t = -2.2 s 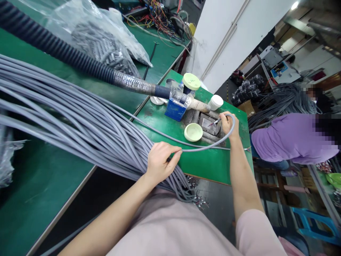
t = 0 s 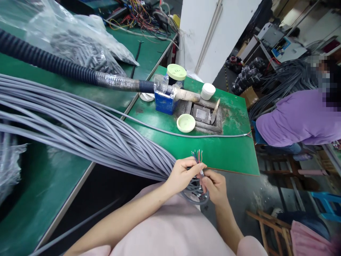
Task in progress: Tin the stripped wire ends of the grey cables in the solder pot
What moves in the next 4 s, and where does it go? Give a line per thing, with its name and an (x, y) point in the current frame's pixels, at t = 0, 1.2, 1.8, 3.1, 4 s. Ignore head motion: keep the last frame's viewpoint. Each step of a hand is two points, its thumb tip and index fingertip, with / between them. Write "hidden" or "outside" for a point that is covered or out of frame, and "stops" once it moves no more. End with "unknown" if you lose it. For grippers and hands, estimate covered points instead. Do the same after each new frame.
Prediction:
left hand: (204, 164)/(202, 177) (202, 164)/(201, 180) (199, 159)/(196, 162) (196, 157)/(195, 160) (194, 156)/(192, 158)

